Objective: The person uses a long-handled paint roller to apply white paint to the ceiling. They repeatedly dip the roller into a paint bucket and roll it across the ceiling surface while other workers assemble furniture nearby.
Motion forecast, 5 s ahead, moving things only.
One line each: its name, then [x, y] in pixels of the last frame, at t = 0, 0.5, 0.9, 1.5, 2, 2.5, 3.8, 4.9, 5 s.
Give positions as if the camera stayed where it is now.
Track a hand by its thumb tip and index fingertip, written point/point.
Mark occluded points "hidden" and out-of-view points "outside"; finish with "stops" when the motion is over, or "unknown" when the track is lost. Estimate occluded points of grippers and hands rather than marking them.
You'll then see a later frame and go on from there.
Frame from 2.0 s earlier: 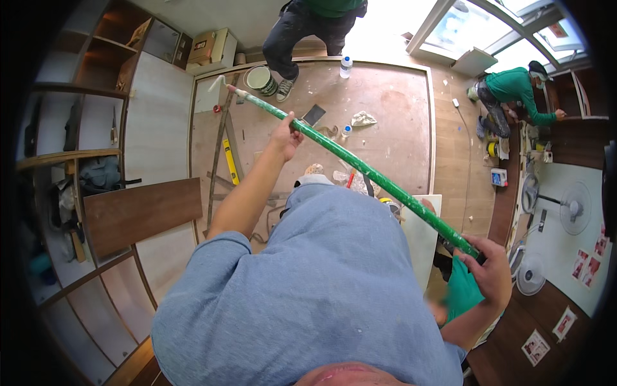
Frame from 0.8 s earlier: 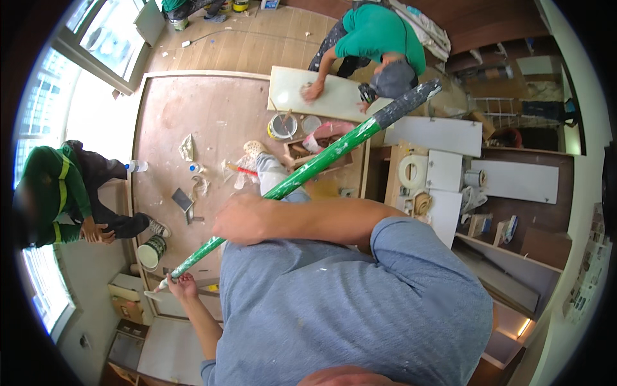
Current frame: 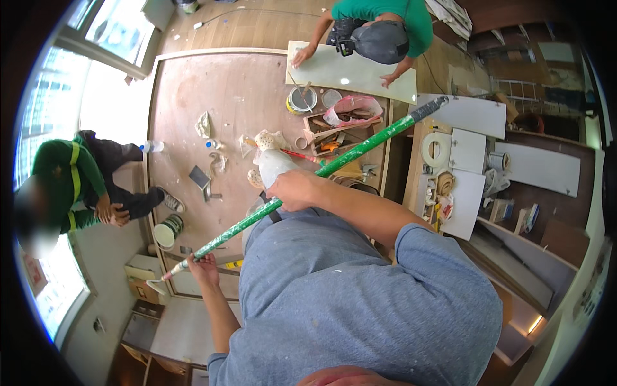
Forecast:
paint roller on long green pole: [294, 191] [258, 210] [243, 213] [238, 147] [219, 153] [222, 141] [255, 152] [232, 217] [231, 216]
green and white paint bucket: [168, 232] [168, 232] [168, 232] [168, 232] [165, 231] [169, 228] [194, 224] stops
left hand: [190, 254]/[196, 253] [217, 236]/[224, 235] [225, 236]/[235, 234] [189, 260]/[193, 259] [167, 249]/[166, 255] [168, 237]/[166, 239] [233, 190]/[230, 183] [237, 223]/[242, 219] [244, 241]/[247, 238]
right hand: [286, 207]/[276, 199] [266, 211]/[260, 203] [264, 203]/[264, 196] [274, 167]/[277, 160] [252, 190]/[258, 188] [252, 182]/[258, 181] [300, 179]/[299, 170] [273, 205]/[263, 195] [266, 206]/[257, 196]

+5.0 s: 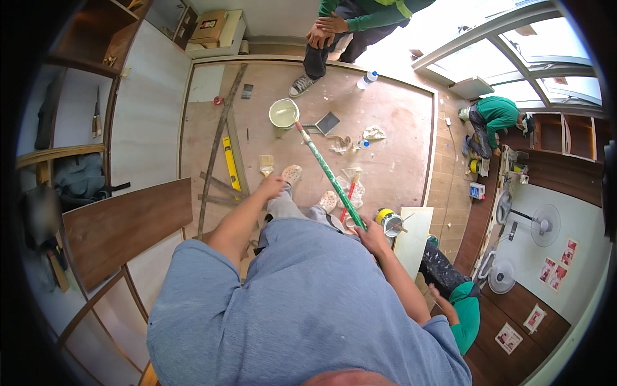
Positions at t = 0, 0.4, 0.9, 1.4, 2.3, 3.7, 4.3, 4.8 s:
paint roller on long green pole: [337, 187] [332, 180] [329, 180] [329, 182] [325, 181] [348, 214] [408, 235] [458, 186]
left hand: [284, 183]/[285, 184] [243, 197]/[244, 200] [253, 193]/[255, 194] [248, 191]/[249, 192] [246, 181]/[247, 182] [305, 157]/[303, 162] [436, 196]/[432, 180] [501, 215]/[503, 204]
right hand: [357, 228]/[359, 216] [345, 210]/[349, 200] [340, 208]/[343, 198] [341, 211]/[345, 201] [335, 215]/[340, 204] [389, 262]/[379, 247] [395, 272]/[390, 260] [397, 262]/[397, 250]

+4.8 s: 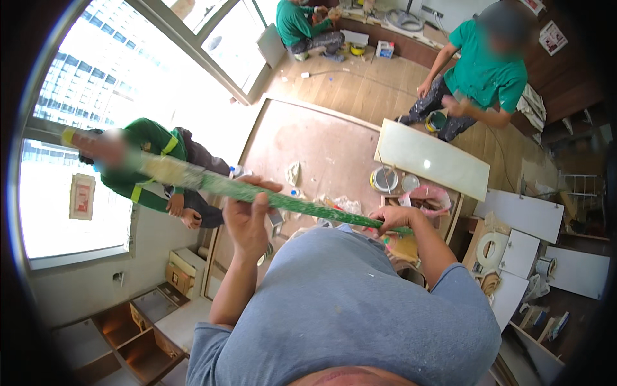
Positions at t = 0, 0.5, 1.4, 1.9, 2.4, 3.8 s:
paint roller on long green pole: [270, 199] [273, 26] outside outside outside hidden
left hand: [263, 193]/[258, 179] [249, 11]/[259, 2] unknown
right hand: [377, 239]/[367, 232] [372, 203]/[369, 200] [352, 80]/[352, 80] [372, 64]/[365, 51] [381, 29]/[373, 13] outside

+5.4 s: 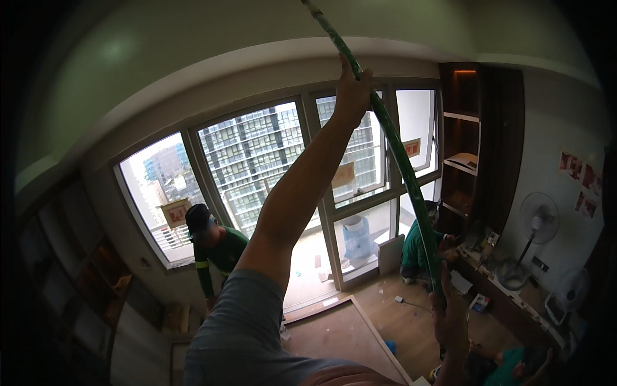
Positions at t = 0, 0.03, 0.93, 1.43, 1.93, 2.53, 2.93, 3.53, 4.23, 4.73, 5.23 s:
paint roller on long green pole: [390, 130] [389, 123] [412, 77] [415, 129] [404, 191] [376, 171] [376, 94] [357, 78] [360, 202] [361, 268] [361, 215]
left hand: [368, 72]/[338, 57] [370, 67]/[340, 52] [380, 18]/[347, 7] [368, 51]/[351, 47] [388, 139]/[360, 121] [352, 104]/[326, 90] [362, 53]/[333, 38] [336, 26]/[304, 18] [339, 130]/[331, 123] [338, 171]/[330, 155] [362, 168]/[360, 161]
right hand: [433, 296]/[443, 265] [433, 284]/[443, 251] [451, 177]/[457, 138] [473, 310]/[484, 279] [454, 364]/[463, 345] [431, 342]/[444, 317] [423, 229]/[433, 194] [399, 204]/[414, 165] [408, 363]/[423, 342] [391, 381]/[400, 362] [386, 356]/[397, 336]

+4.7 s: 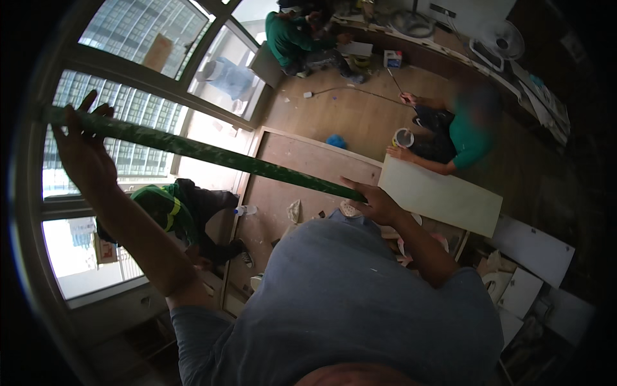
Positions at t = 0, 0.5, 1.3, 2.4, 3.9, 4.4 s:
paint roller on long green pole: [183, 147] [134, 100] [124, 46] hidden [142, 20] hidden
left hand: [71, 110]/[66, 102] [71, 86]/[80, 71] [82, 35]/[79, 36] unknown
right hand: [350, 204]/[342, 177] [318, 187]/[311, 158] [278, 118]/[269, 91] unknown

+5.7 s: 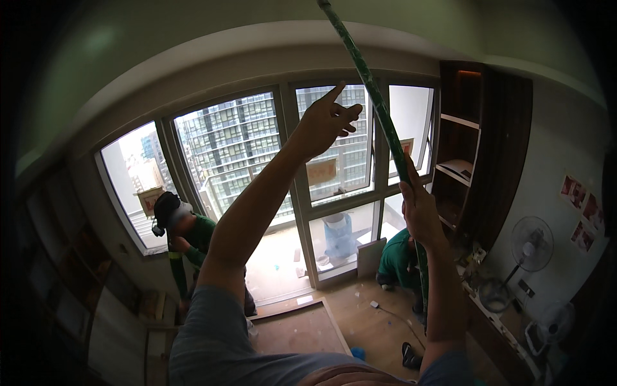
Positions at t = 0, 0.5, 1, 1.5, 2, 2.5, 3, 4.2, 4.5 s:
paint roller on long green pole: [388, 125] [367, 186] [254, 267] [249, 345] [256, 369] [235, 362] [216, 341] [217, 345] [220, 348]
left hand: [361, 108]/[341, 88] [351, 139]/[353, 140] [244, 256]/[238, 242] [213, 334]/[215, 335] [216, 364]/[219, 365] outside outside outside outside
right hand: [404, 185]/[408, 158] [402, 310]/[410, 288] [365, 353]/[363, 331] [360, 352]/[353, 341] [350, 360]/[349, 353] [259, 364]/[261, 358] [218, 344]/[223, 339] [220, 348]/[224, 344] [223, 350]/[227, 347]

